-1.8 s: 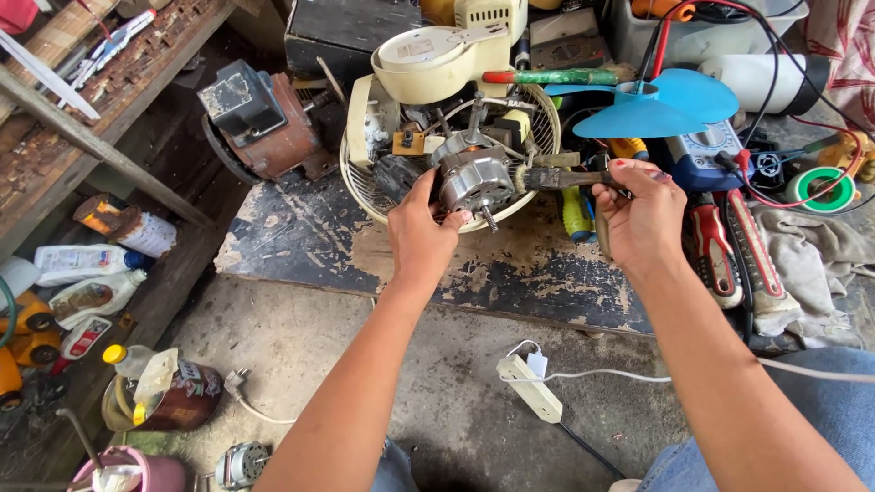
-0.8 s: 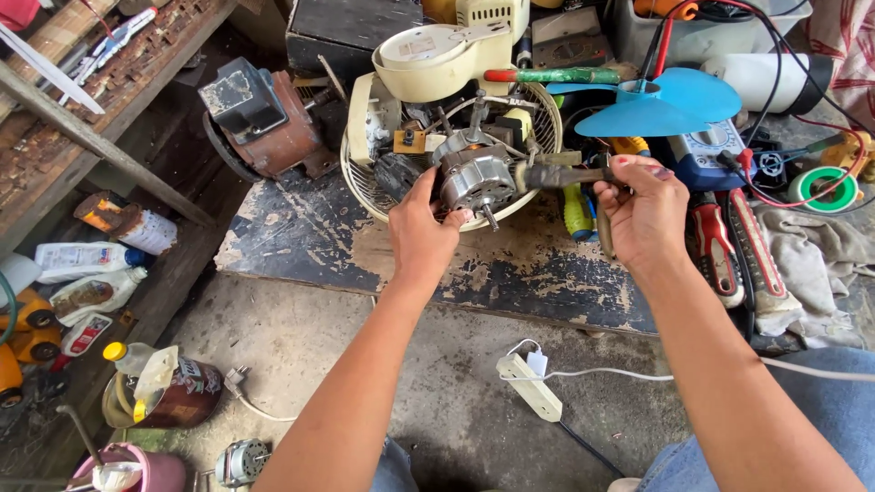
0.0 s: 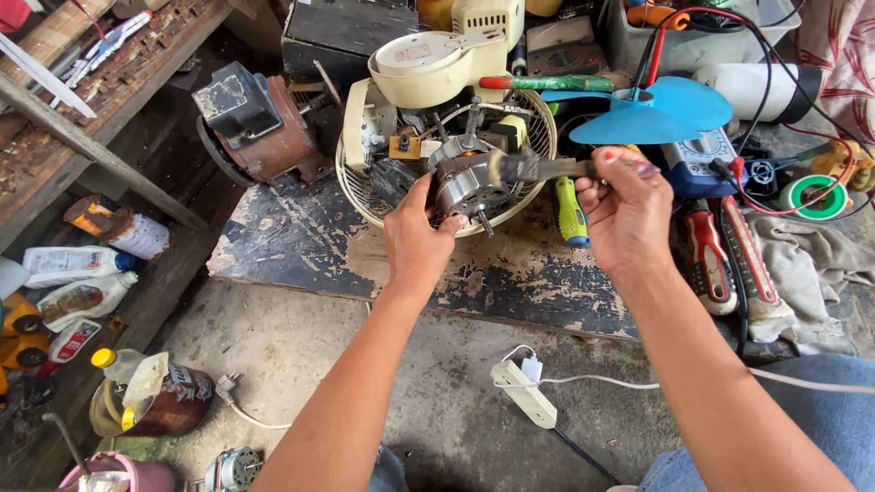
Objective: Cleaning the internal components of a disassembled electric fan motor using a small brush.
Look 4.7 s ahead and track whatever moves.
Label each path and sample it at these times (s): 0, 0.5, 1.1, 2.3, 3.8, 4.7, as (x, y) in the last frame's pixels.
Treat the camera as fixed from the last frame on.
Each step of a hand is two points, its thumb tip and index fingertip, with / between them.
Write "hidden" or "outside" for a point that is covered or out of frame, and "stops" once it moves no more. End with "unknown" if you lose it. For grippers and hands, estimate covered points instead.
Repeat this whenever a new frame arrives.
small paintbrush with red handle: (566, 168) (564, 168) (558, 170) (587, 174) (605, 168) (508, 194)
silver metal fan motor: (469, 180) (468, 181) (468, 179) (473, 180) (438, 126) (330, 31)
left hand: (459, 220)/(430, 178) (460, 220)/(429, 178) (459, 219)/(428, 178) (485, 165)/(445, 152) (441, 113)/(417, 115) (335, 83)/outside
right hand: (602, 154)/(601, 158) (601, 154)/(597, 158) (591, 163)/(595, 170) (619, 163)/(620, 166) (645, 160)/(646, 164) (506, 234)/(488, 214)

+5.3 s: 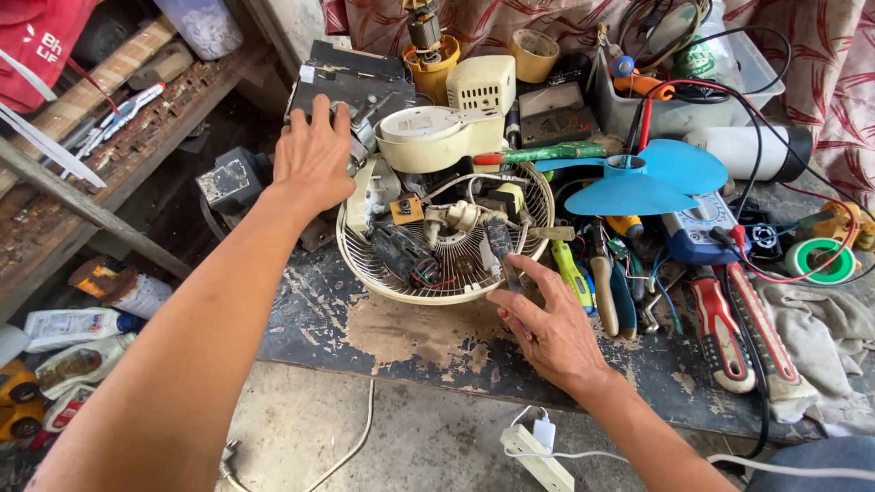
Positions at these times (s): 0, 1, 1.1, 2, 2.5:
silver metal fan motor: (355, 137) (324, 174) stops
round cream plastic motor housing with forked bracket: (429, 137) (426, 129) (424, 130) (439, 86) (438, 80)
left hand: (336, 175)/(338, 111) (431, 185)/(459, 123) (425, 183)/(456, 120) (421, 129)/(442, 74) (431, 78)/(395, 90)

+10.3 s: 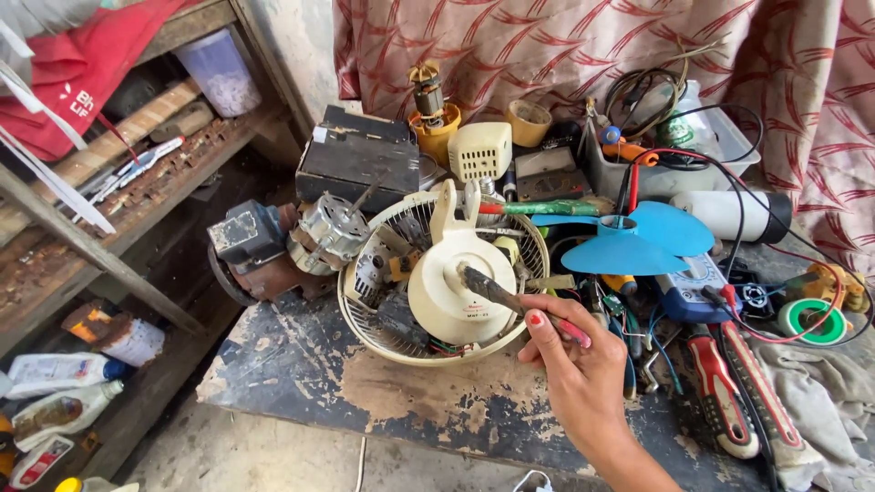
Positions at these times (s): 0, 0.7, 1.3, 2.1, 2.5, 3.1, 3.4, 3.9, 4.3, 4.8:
small paintbrush with red handle: (520, 303) (533, 283) (608, 284) (553, 308) (544, 313) (563, 331) (558, 328) (557, 319) (553, 323) (527, 334)
round cream plastic motor housing with forked bracket: (462, 284) (462, 284) (462, 284) (472, 293) (480, 281) (479, 290) stops
right hand: (534, 317)/(522, 300) (540, 290)/(531, 279) (612, 289)/(597, 279) (569, 311)/(556, 299) (565, 317)/(551, 307) (584, 324)/(566, 319) (576, 319)/(560, 316) (567, 324)/(553, 310) (561, 330)/(546, 317) (547, 337)/(531, 323)

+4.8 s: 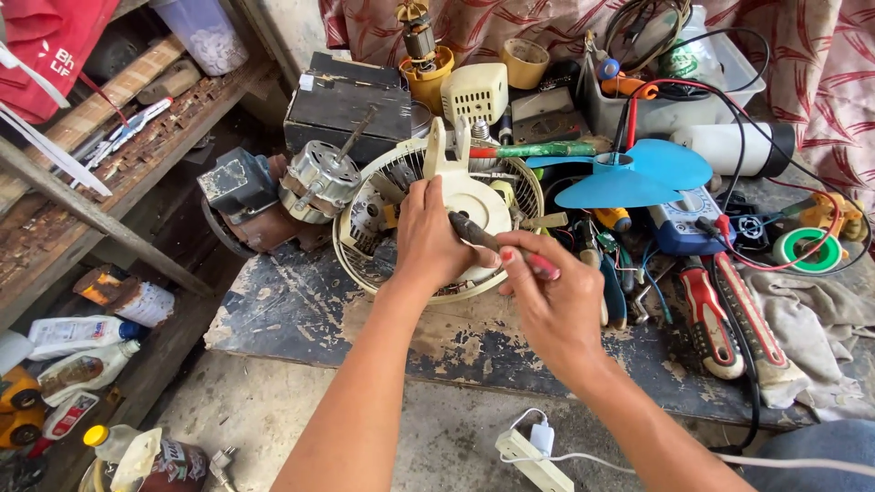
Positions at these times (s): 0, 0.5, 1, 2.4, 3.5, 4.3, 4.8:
small paintbrush with red handle: (500, 247) (534, 232) (520, 235) (577, 216) (520, 218) (532, 256) (549, 252)
round cream plastic motor housing with forked bracket: (465, 219) (459, 218) (459, 216) (454, 192) (439, 180) (453, 199) (460, 197)
left hand: (492, 256)/(440, 182) (497, 264)/(439, 183) (494, 262)/(438, 182) (491, 228)/(411, 178) (425, 180)/(415, 191) (459, 223)/(416, 209) (474, 240)/(432, 221)
right hand: (519, 249)/(505, 238) (545, 234)/(533, 223) (537, 242)/(522, 230) (610, 218)/(591, 207) (535, 240)/(523, 225) (550, 245)/(534, 246) (574, 238)/(560, 239)

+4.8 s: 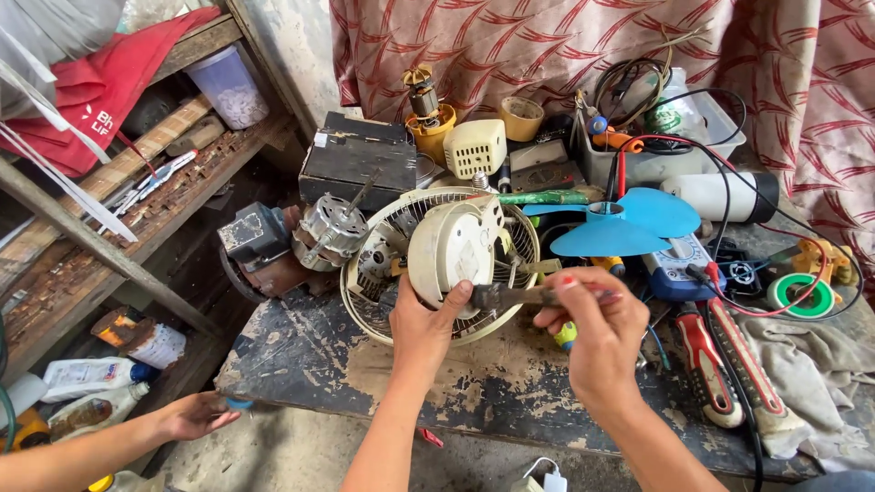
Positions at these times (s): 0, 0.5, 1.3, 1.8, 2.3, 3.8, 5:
small paintbrush with red handle: (540, 297) (554, 256) (530, 283) (534, 282) (525, 299) (492, 288) (510, 299)
round cream plastic motor housing with forked bracket: (453, 251) (455, 255) (439, 254) (445, 254) (436, 260) (431, 254) (443, 257)
left hand: (470, 286)/(433, 267) (477, 299)/(432, 258) (464, 287)/(416, 266) (475, 293)/(417, 261) (450, 302)/(415, 254) (464, 297)/(417, 274) (472, 303)/(424, 279)
right hand: (563, 284)/(550, 285) (566, 274)/(561, 262) (549, 280)/(539, 275) (548, 278)/(538, 273) (540, 289)/(536, 289) (510, 290)/(503, 280) (524, 298)/(515, 291)

